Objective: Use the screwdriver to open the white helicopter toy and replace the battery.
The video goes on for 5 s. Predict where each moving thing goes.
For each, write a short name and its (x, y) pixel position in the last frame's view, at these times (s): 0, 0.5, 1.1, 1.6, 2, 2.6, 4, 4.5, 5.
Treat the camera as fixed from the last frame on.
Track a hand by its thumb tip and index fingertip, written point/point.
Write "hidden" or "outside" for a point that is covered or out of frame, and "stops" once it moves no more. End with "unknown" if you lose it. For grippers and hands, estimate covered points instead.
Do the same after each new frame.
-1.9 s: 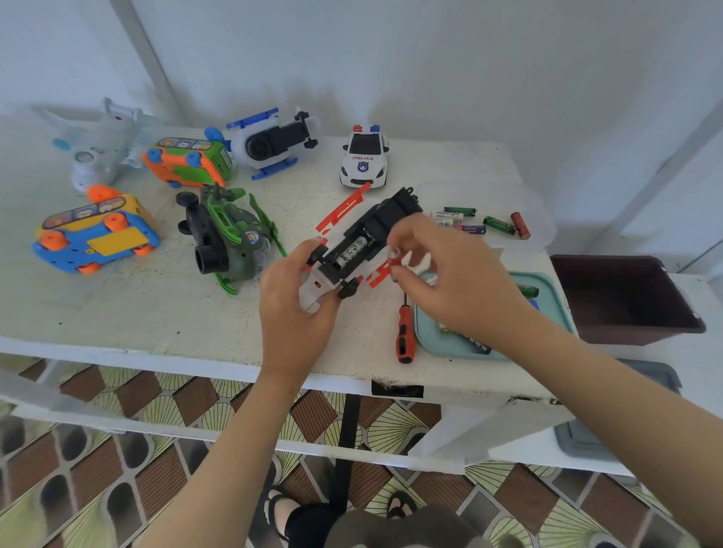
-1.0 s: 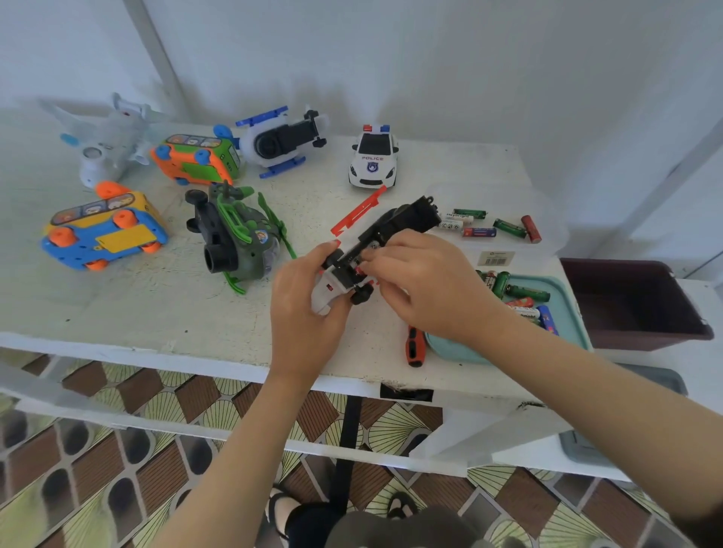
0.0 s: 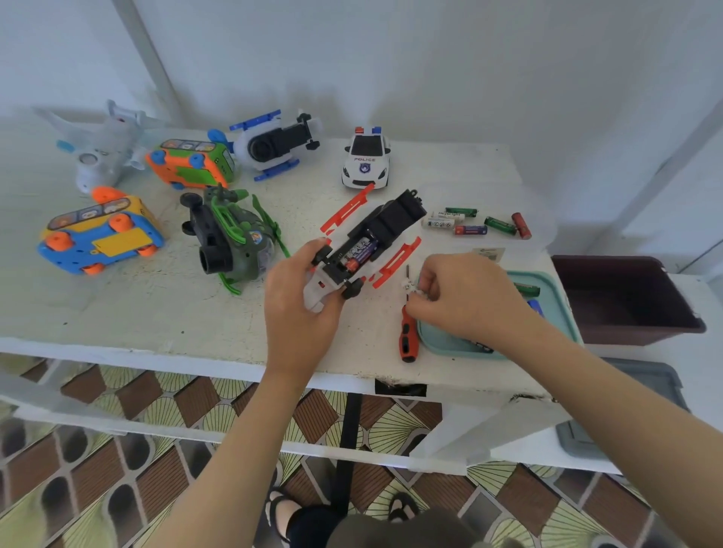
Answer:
red-handled screwdriver: (409, 333) (409, 333) (409, 333) (409, 333) (409, 333) (409, 333) (396, 272) (376, 176) (368, 184)
white battery: (413, 289) (353, 244) (351, 236) (347, 239) (346, 239) hidden hidden hidden hidden
right hand: (408, 293)/(422, 291) (356, 235)/(368, 223) (363, 249)/(359, 213) (406, 223)/(414, 222) (382, 221)/(382, 216) (358, 257)/(341, 249) (393, 261)/(410, 264) (384, 164)/(381, 146) (376, 172)/(371, 154)

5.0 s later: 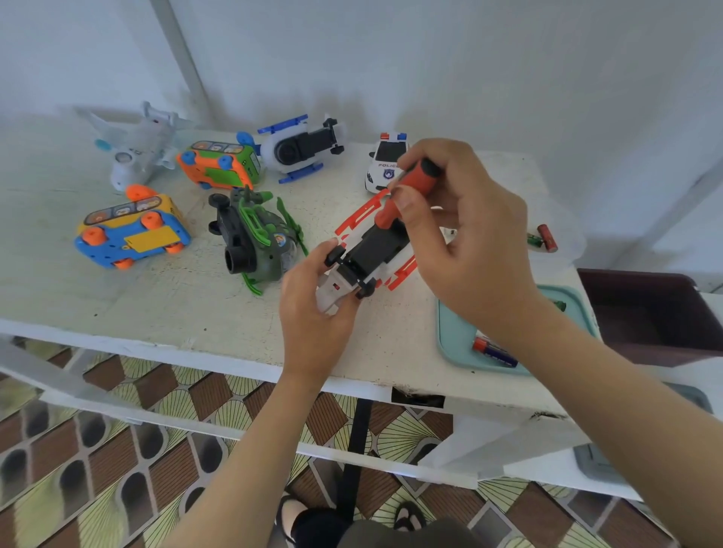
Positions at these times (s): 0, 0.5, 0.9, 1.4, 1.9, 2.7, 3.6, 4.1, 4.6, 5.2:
red-handled screwdriver: (404, 195) (397, 196) (370, 195) (372, 198) (383, 192) (375, 190) (380, 185) (393, 197) (407, 193) (415, 201)
right hand: (408, 182)/(403, 164) (406, 186)/(399, 165) (387, 174)/(364, 149) (390, 161)/(370, 108) (380, 172)/(386, 93) (386, 163)/(375, 98) (380, 163)/(383, 98) (388, 160)/(384, 125) (414, 155)/(401, 132) (438, 172)/(428, 124)

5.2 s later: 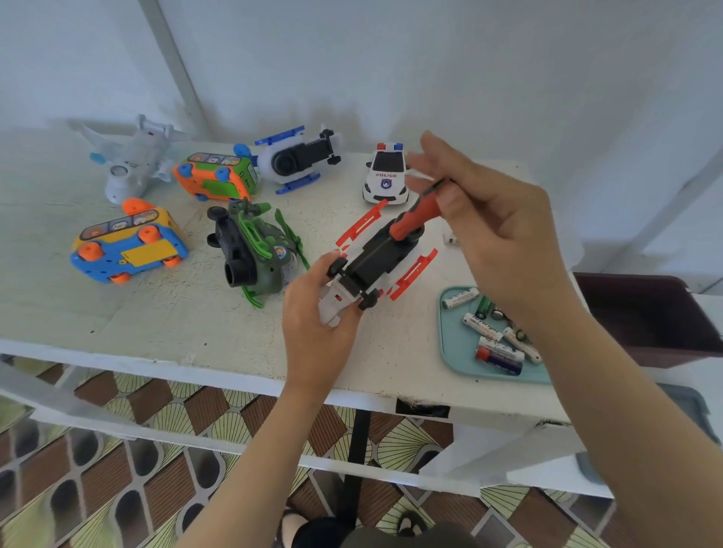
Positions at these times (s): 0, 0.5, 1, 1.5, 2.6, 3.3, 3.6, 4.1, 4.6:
white and red toy helicopter: (376, 259) (377, 260) (376, 261) (375, 258) (382, 263) (359, 229) (304, 178) (294, 75) (262, 91)
red-handled screwdriver: (419, 214) (423, 214) (412, 205) (432, 228) (509, 308) (486, 287) stops
left hand: (363, 294)/(332, 252) (365, 293)/(333, 252) (362, 295)/(332, 253) (363, 293)/(333, 253) (370, 296)/(337, 253) (320, 236)/(288, 203) (267, 191)/(262, 186) (222, 102)/(257, 130) (244, 92)/(266, 92)
right hand: (442, 186)/(430, 138) (436, 198)/(438, 141) (399, 199)/(412, 127) (428, 199)/(428, 209) (514, 311)/(514, 294) (404, 240)/(431, 216) (339, 169)/(316, 193) (276, 125)/(313, 53) (277, 117)/(316, 74)

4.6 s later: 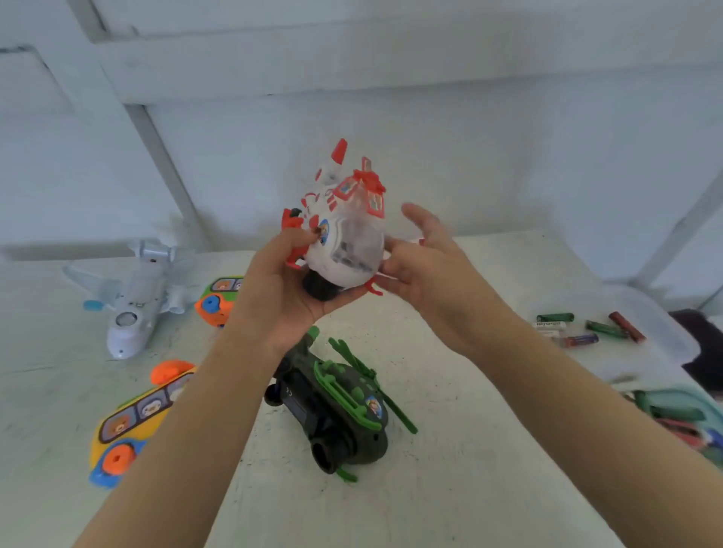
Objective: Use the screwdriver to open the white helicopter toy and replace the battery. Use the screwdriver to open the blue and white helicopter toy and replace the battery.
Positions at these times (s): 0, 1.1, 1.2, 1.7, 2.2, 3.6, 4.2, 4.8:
white and red toy helicopter: (342, 232) (394, 256) (392, 254) (356, 266) (335, 267) (349, 275) stops
blue and white toy helicopter: hidden (330, 260) (330, 257) (232, 204) (200, 236) (383, 274) (537, 410) (503, 436)
left hand: (331, 241)/(341, 229) (329, 269)/(307, 241) (329, 264)/(304, 239) (244, 226)/(231, 237) (192, 267)/(189, 267) (410, 349)/(357, 305) (533, 462)/(459, 317) (566, 534)/(527, 505)
right hand: (371, 262)/(391, 201) (397, 249)/(409, 253) (394, 248)/(408, 253) (338, 265)/(369, 262) (309, 269)/(360, 264) (399, 277)/(376, 280) (705, 471)/(561, 439) (630, 382)/(630, 396)

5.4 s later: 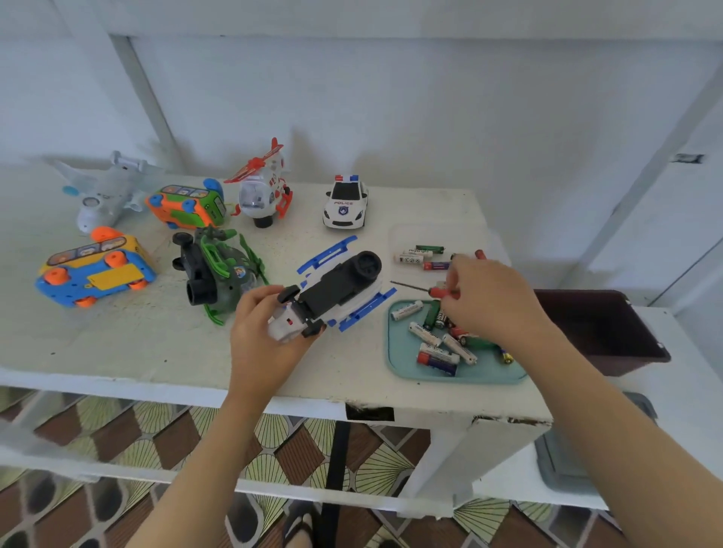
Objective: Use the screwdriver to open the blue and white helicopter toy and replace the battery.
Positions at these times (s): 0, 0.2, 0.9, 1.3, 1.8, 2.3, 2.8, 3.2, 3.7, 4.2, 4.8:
red-handled screwdriver: (441, 293) (435, 238) (350, 243) (342, 247) (338, 249) (320, 250) (324, 236) (322, 242) (314, 245) (314, 236) (305, 248)
left hand: (318, 323)/(293, 299) (315, 326)/(288, 309) (316, 321)/(287, 275) (320, 322)/(287, 274) (315, 322)/(282, 270) (308, 318)/(274, 264) (312, 323)/(278, 268) stops
right hand: (445, 286)/(453, 280) (417, 238)/(443, 212) (345, 239)/(341, 195) (333, 246)/(329, 205) (330, 246)/(327, 208) (311, 244)/(303, 210) (340, 223)/(313, 203) (320, 216)/(322, 192) (305, 217)/(303, 185) (322, 216)/(303, 198) (295, 220)/(288, 196)

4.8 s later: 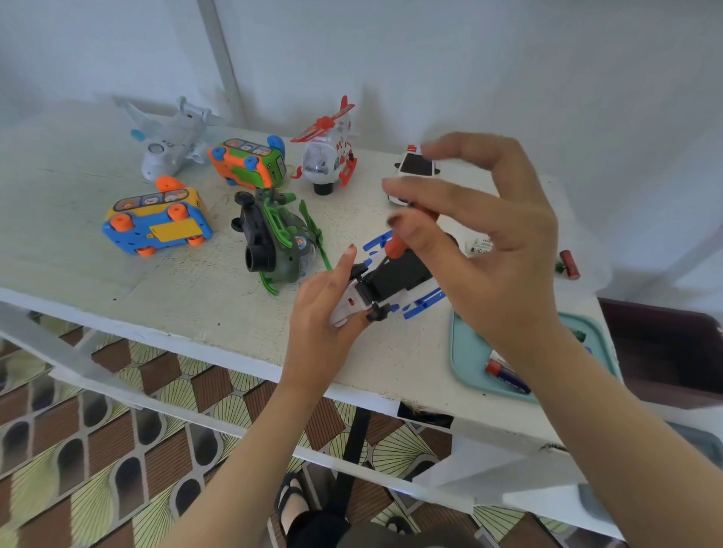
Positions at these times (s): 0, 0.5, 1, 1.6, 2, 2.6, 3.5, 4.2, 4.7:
red-handled screwdriver: (407, 234) (409, 228) (413, 226) (404, 242) (414, 234) (410, 243) (417, 236) (432, 230) (447, 245)
right hand: (402, 198)/(398, 167) (407, 204)/(401, 176) (423, 198)/(410, 175) (405, 206)/(404, 181) (413, 205)/(411, 175) (401, 203)/(411, 187) (407, 197)/(421, 163) (448, 201)/(446, 160) (432, 258)/(428, 210)

